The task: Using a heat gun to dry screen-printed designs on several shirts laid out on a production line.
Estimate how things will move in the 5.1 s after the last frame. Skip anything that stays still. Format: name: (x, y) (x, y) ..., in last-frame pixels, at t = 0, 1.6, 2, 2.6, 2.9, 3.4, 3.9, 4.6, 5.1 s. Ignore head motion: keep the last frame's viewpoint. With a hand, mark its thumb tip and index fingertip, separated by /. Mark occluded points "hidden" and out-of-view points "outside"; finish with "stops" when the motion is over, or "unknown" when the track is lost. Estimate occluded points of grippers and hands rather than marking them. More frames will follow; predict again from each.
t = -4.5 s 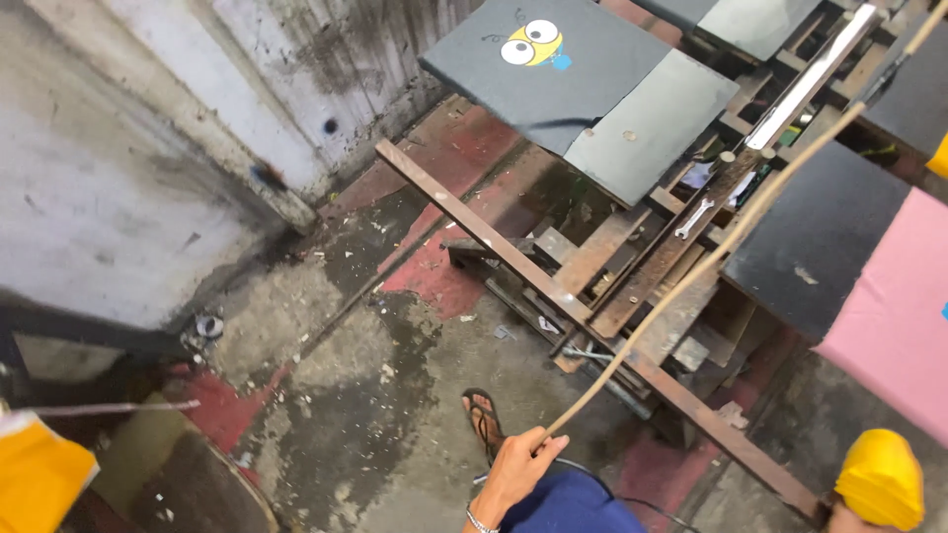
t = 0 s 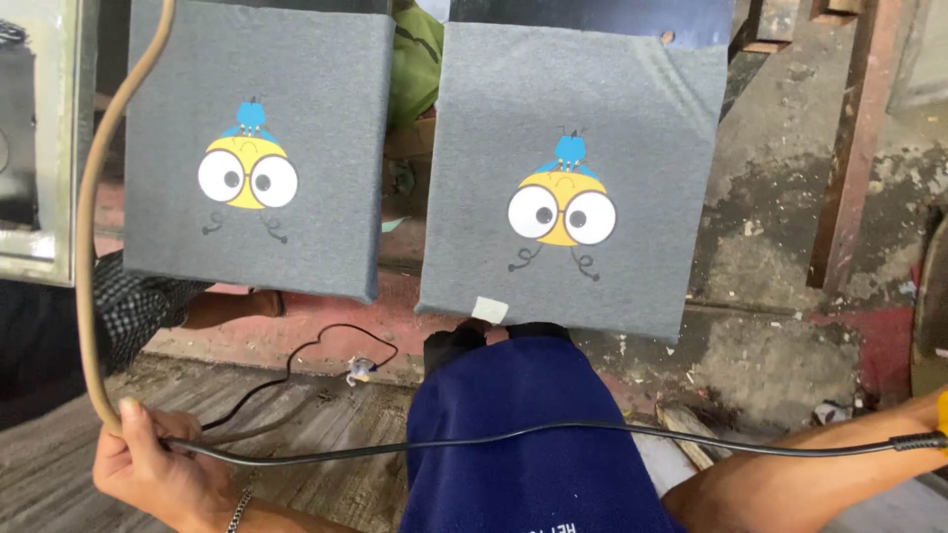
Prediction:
yellow heat gun: hidden outside (872, 480) (622, 237) (610, 233) (580, 229) (615, 249) (621, 229) (544, 196)
beige extension cord: (84, 281) hidden (9, 342) (49, 402) (46, 410) (56, 399) (56, 396) (74, 416) (66, 423)

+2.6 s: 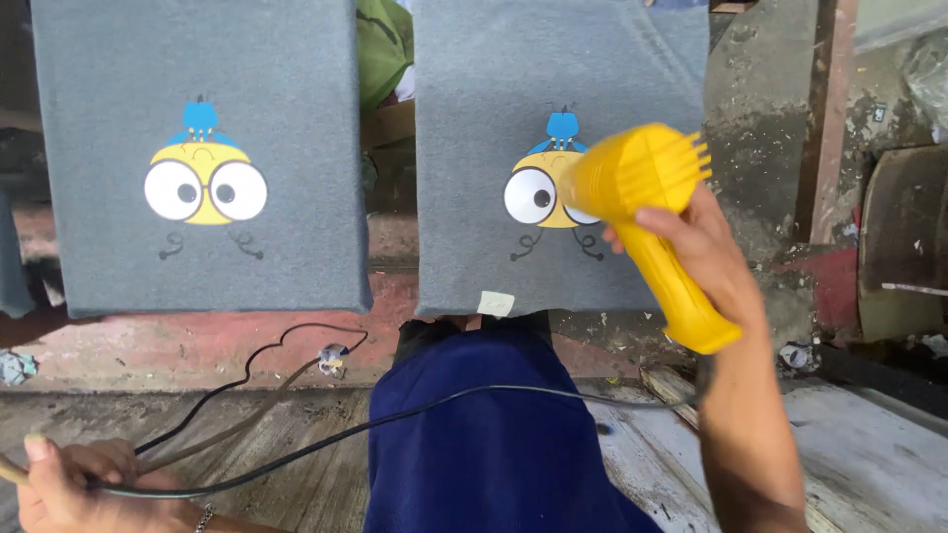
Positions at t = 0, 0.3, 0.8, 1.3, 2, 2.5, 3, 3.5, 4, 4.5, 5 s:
yellow heat gun: (646, 207) (635, 203) (607, 202) (645, 220) (650, 199) (567, 172) (630, 228) (581, 219) (567, 175) (627, 196) (603, 247)
beige extension cord: (15, 474) (14, 483) (24, 468) (23, 465) (49, 483) (40, 493) (45, 475) (43, 500) (43, 492) (51, 470) (61, 442)
left hand: (38, 448)/(96, 475) (43, 461)/(101, 497) (50, 449)/(104, 482) (43, 446)/(95, 466) (55, 452)/(103, 485) (53, 468)/(104, 493) (66, 449)/(113, 485) (52, 470)/(84, 503) (59, 463)/(108, 502) (69, 441)/(111, 484) (80, 413)/(110, 457)
right hand: (633, 215)/(626, 186) (615, 211)/(615, 175) (591, 208)/(582, 179) (631, 227)/(622, 202) (642, 203)/(630, 180) (552, 176)/(552, 146) (621, 243)/(606, 219) (568, 231)/(553, 196) (554, 178)/(554, 151) (616, 203)/(609, 166) (598, 260)/(582, 225)

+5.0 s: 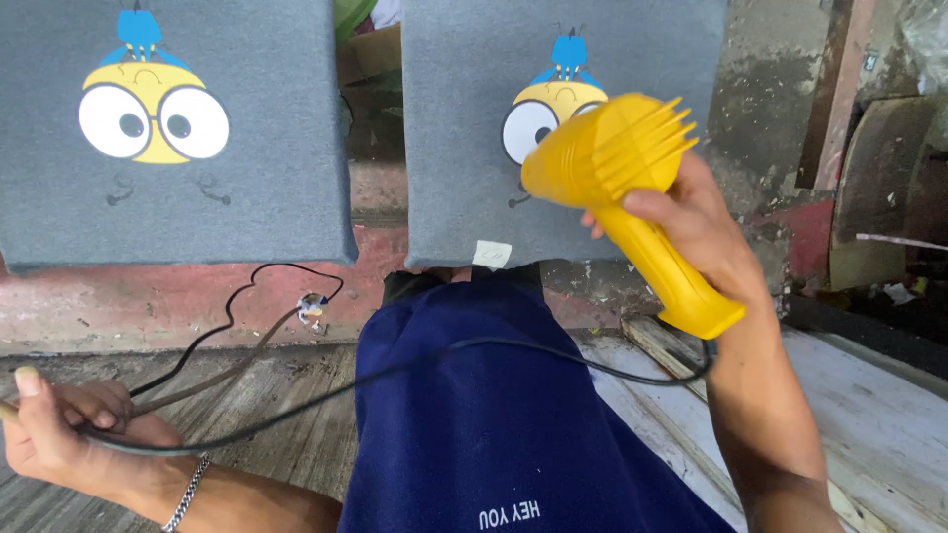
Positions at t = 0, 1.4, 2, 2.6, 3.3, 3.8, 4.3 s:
yellow heat gun: (622, 185) (652, 162) (677, 158) (710, 129) (721, 111) (708, 182) (733, 165)
beige extension cord: (9, 412) (10, 406) (7, 386) (8, 397) (30, 386) (48, 366) (57, 362)
left hand: (27, 379)/(71, 425) (40, 378)/(91, 427) (37, 358)/(75, 405) (36, 365)/(81, 406) (47, 358)/(94, 396) (67, 333)/(97, 380) (77, 334)/(106, 384)
right hand: (619, 199)/(597, 161) (651, 172)/(633, 139) (681, 160)/(666, 124) (705, 129)/(698, 96) (727, 88)/(710, 54) (710, 189)/(694, 156) (740, 164)/(735, 136)

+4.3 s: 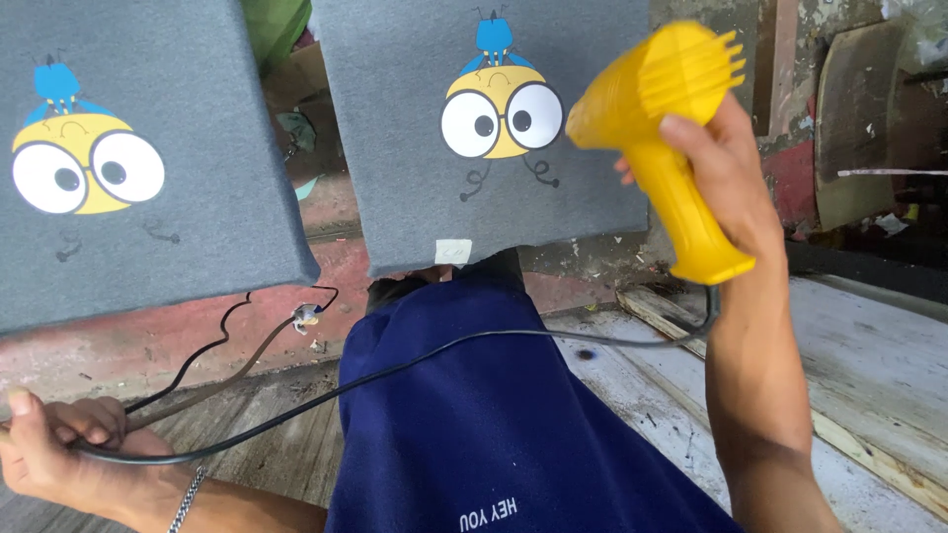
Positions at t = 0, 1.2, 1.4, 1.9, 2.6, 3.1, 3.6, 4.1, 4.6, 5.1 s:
yellow heat gun: (656, 126) (614, 181) (625, 186) (649, 178) (593, 86) (580, 59) (561, 24) (570, 26) outside outside
beige extension cord: (6, 429) (4, 433) (134, 415) (132, 422) (137, 437) outside outside outside (26, 474) (57, 475)
left hand: (23, 399)/(65, 443) (25, 404)/(60, 450) (19, 396)/(56, 441) (15, 401)/(52, 446) (16, 420)/(74, 461) (9, 441)/(67, 477) outside/(50, 478) (21, 433)/(74, 471) (47, 439)/(103, 475) (80, 442)/(130, 479)
right hand: (659, 123)/(655, 96) (606, 193)/(586, 150) (611, 200)/(591, 167) (645, 193)/(637, 148) (593, 79)/(585, 52) (586, 52)/(571, 28) (558, 3)/outside (572, 18)/(561, 1) outside outside

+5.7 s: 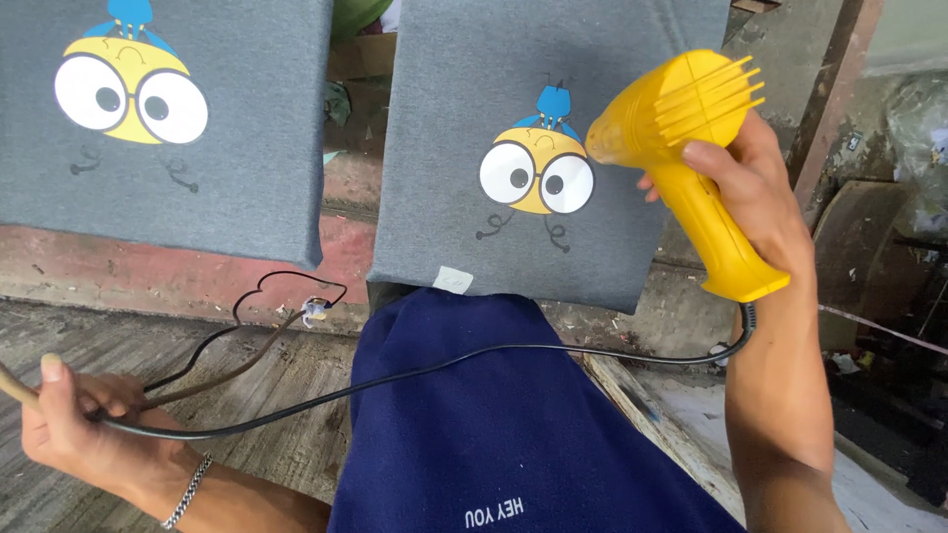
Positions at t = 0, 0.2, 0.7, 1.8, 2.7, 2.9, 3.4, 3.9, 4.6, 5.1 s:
yellow heat gun: (678, 148) (611, 128) (681, 177) (254, 144) outside outside outside outside outside outside
beige extension cord: (18, 389) (10, 396) (1, 385) outside outside outside outside outside outside outside
left hand: (55, 364)/(87, 414) (45, 367)/(86, 422) (36, 360)/(75, 410) outside outside outside outside outside outside outside
right hand: (679, 149)/(668, 118) (597, 138)/(589, 94) (685, 179)/(672, 147) (244, 112)/(243, 107) outside outside outside outside outside outside

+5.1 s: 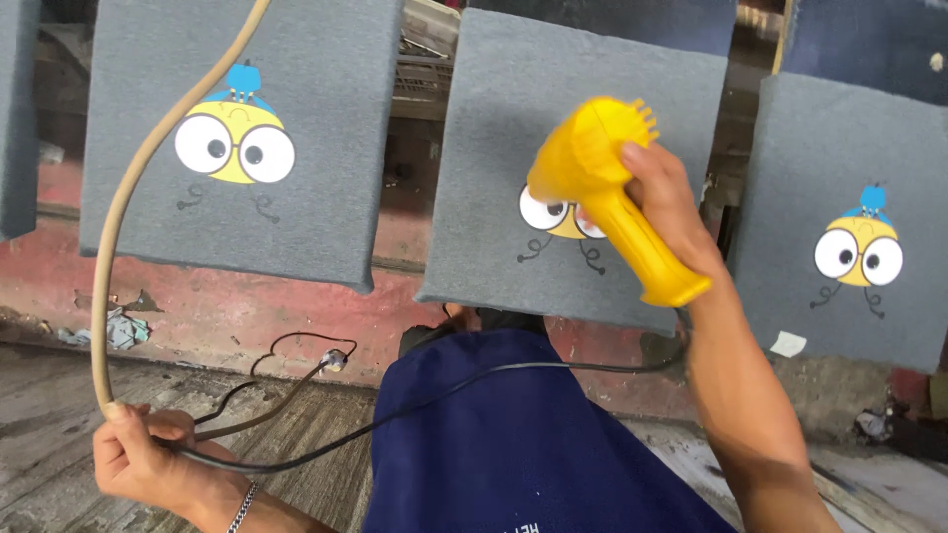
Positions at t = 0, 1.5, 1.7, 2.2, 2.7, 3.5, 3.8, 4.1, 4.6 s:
yellow heat gun: (603, 181) (610, 261) (579, 270) (670, 250) (658, 265) (691, 244) (679, 219) (675, 206) (662, 201)
beige extension cord: (107, 252) (93, 246) (100, 242) (104, 196) (140, 185) (112, 197) (85, 283) (85, 278) (99, 220)
left hand: (111, 408)/(159, 433) (95, 384)/(139, 411) (102, 375)/(144, 407) (106, 341)/(147, 379) (131, 314)/(161, 353) (102, 321)/(138, 370) (94, 338)/(141, 384) stops
right hand: (621, 150)/(597, 163) (620, 240)/(603, 234) (590, 249)/(563, 250) (686, 229)/(663, 240) (678, 247)/(645, 245) (713, 225)/(670, 244) (703, 198)/(669, 205) (698, 184)/(674, 184) (688, 174)/(643, 188)

